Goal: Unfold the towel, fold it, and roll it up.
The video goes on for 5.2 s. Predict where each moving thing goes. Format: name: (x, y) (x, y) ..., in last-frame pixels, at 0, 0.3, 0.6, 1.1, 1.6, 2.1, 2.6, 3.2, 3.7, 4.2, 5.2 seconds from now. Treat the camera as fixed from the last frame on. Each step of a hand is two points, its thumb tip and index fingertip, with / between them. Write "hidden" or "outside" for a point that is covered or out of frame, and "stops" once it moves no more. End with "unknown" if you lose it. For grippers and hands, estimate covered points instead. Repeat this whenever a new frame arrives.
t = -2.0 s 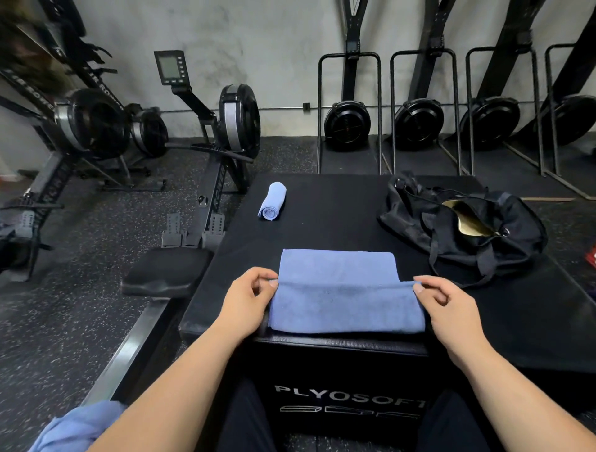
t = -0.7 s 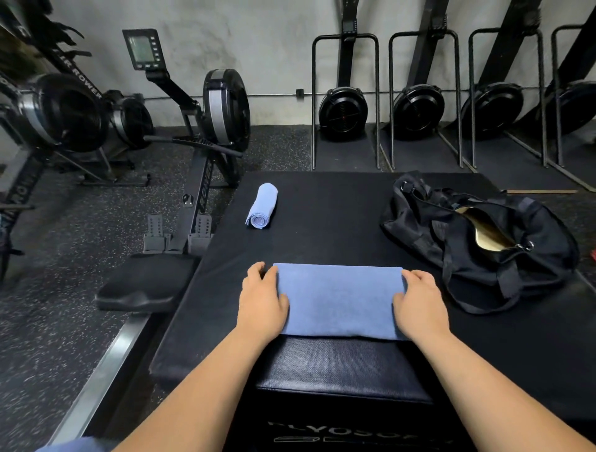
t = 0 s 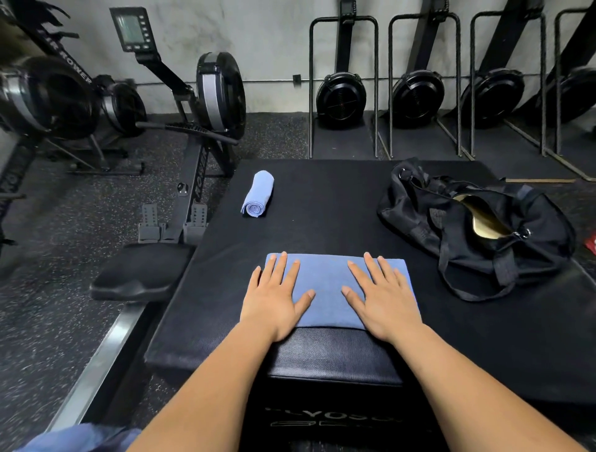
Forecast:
light blue towel: (333, 290) (343, 297) (350, 300) (335, 313) (337, 303) (338, 310) (341, 319) (338, 323) (338, 320) stops
left hand: (310, 290)/(294, 259) (290, 296)/(275, 267) (289, 298)/(278, 270) (289, 298)/(279, 272) (311, 335)/(310, 294) (312, 374)/(311, 322) (300, 390)/(303, 365) (299, 371)/(301, 364) (300, 363)/(298, 364) (293, 366)/(305, 367) (295, 352)/(300, 349)
right hand: (348, 288)/(354, 260) (351, 298)/(364, 272) (329, 323)/(325, 288) (311, 308)/(311, 279) (326, 300)/(333, 276) (354, 363)/(352, 318) (380, 392)/(377, 367) (389, 383)/(390, 374) (387, 369)/(385, 359) (389, 373)/(381, 366) (385, 351)/(390, 352)

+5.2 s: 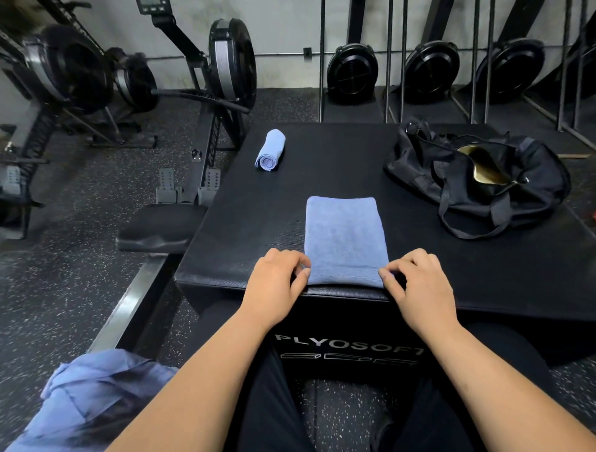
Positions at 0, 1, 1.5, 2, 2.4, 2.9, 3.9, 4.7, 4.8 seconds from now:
light blue towel: (346, 243) (345, 239) (345, 246) (345, 243) (348, 250) (347, 249) (345, 258) (345, 268) (344, 268)
left hand: (306, 270)/(309, 268) (308, 271)/(309, 259) (301, 267)/(310, 265) (308, 278)/(313, 257) (307, 271)/(309, 262) (305, 264)/(313, 262) (306, 266)/(312, 254) (310, 264)/(312, 256) (310, 263)/(313, 260)
right hand: (385, 273)/(389, 274) (387, 272)/(384, 261) (387, 269)/(388, 266) (384, 278)/(384, 260) stops

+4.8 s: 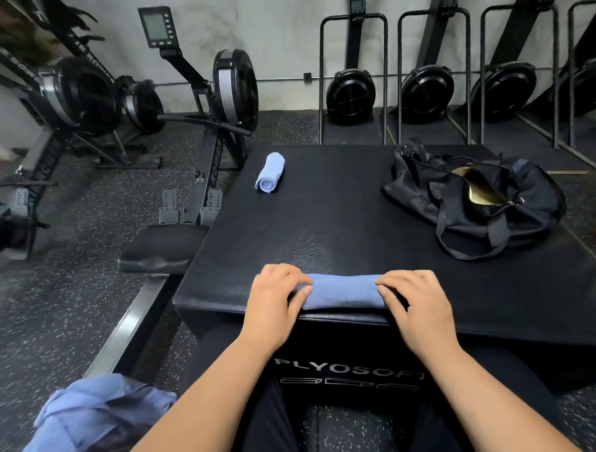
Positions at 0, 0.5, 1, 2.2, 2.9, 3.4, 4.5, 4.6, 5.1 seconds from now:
light blue towel: (342, 291) (345, 281) (320, 261) (297, 204) (286, 173) (286, 167) (287, 173) stops
left hand: (307, 286)/(310, 283) (310, 274)/(306, 260) (328, 282)/(314, 254) (278, 229)/(268, 213) (272, 225)/(256, 209) (273, 226)/(257, 210) (187, 262)/(170, 242) (166, 288)/(147, 269) (91, 435)/(71, 418)
right hand: (384, 286)/(380, 284) (374, 290)/(376, 276) (334, 292)/(342, 271) (300, 223)/(299, 205) (292, 189)/(292, 174) (288, 188)/(290, 167) (198, 250)/(193, 221) (176, 270)/(169, 242) (83, 404)/(76, 366)

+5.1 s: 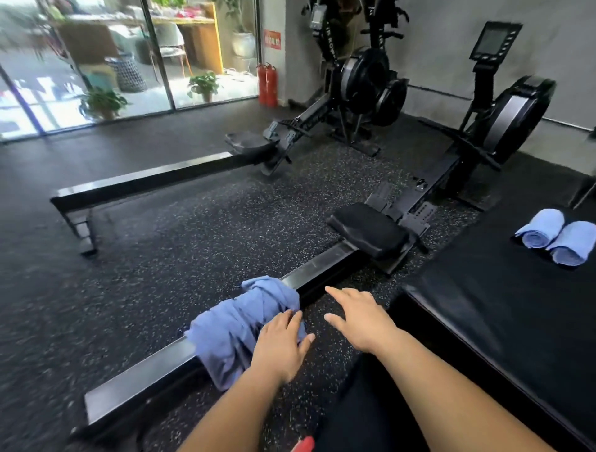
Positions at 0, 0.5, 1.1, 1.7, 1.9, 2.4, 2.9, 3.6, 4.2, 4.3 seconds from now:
light blue towel: (270, 300) (270, 300) (273, 309) (275, 318) (272, 319) (275, 319) (323, 296) (479, 275) (553, 350) (552, 350)
left hand: (312, 333)/(298, 310) (279, 345)/(265, 327) (281, 311)/(276, 290) (271, 303)/(267, 289) (263, 300)/(266, 283) (275, 275)/(290, 254) (335, 252)/(339, 234) (513, 224)/(516, 223) (568, 369)/(553, 346) (581, 376)/(578, 350)
right hand: (326, 312)/(328, 283) (293, 330)/(293, 306) (298, 312)/(291, 296) (305, 309)/(295, 292) (301, 303)/(293, 287) (292, 277)/(297, 257) (356, 236)/(360, 243) outside outside outside

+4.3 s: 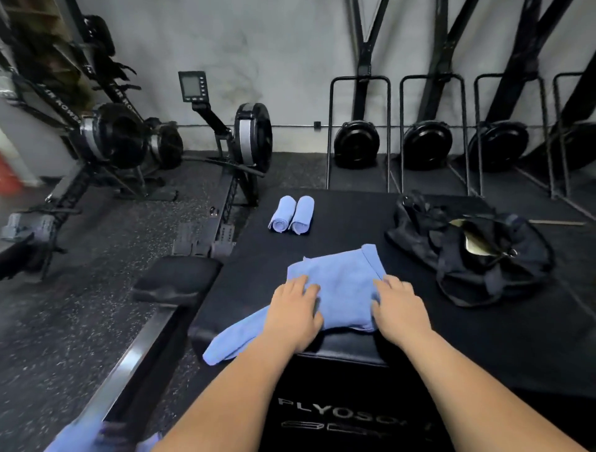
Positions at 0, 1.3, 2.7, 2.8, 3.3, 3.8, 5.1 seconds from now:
left hand: (317, 314)/(313, 295) (313, 269)/(299, 258) (328, 272)/(309, 249) (328, 271)/(310, 249) (326, 302)/(322, 284) (300, 295)/(297, 291) (301, 322)/(307, 320)
right hand: (377, 302)/(377, 286) (345, 286)/(354, 267) (350, 269)/(363, 251) (350, 268)/(363, 250) (341, 288)/(344, 277) (361, 301)/(358, 296) (328, 328)/(330, 326)

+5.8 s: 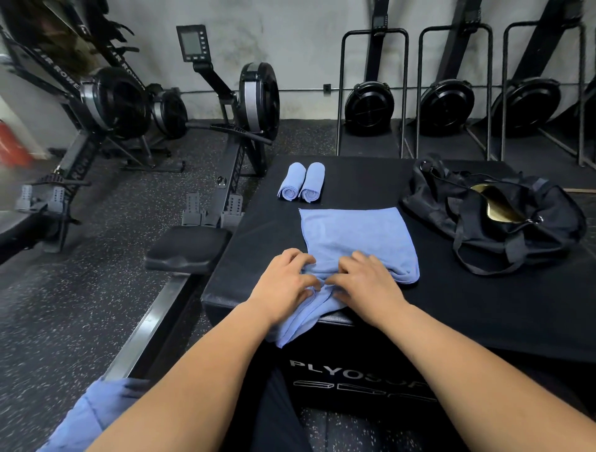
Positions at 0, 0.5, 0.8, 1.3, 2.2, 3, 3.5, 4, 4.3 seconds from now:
light blue towel: (346, 257) (349, 253) (353, 254) (353, 253) (357, 251) (363, 281) (362, 278) (360, 276) (359, 274)
left hand: (309, 295)/(316, 289) (278, 264)/(278, 256) (323, 298)/(337, 274) (326, 286)/(335, 268) (323, 269)/(326, 258) (315, 278)/(313, 277) (322, 275)/(323, 265) (301, 240)/(298, 238) (304, 219)/(303, 221)
right hand: (340, 298)/(335, 290) (417, 257)/(424, 257) (406, 284)/(387, 274) (386, 272)/(390, 273) (399, 274)/(397, 268) (410, 295)/(407, 298) (402, 296)/(404, 287) (423, 251)/(416, 241) (417, 236)/(410, 228)

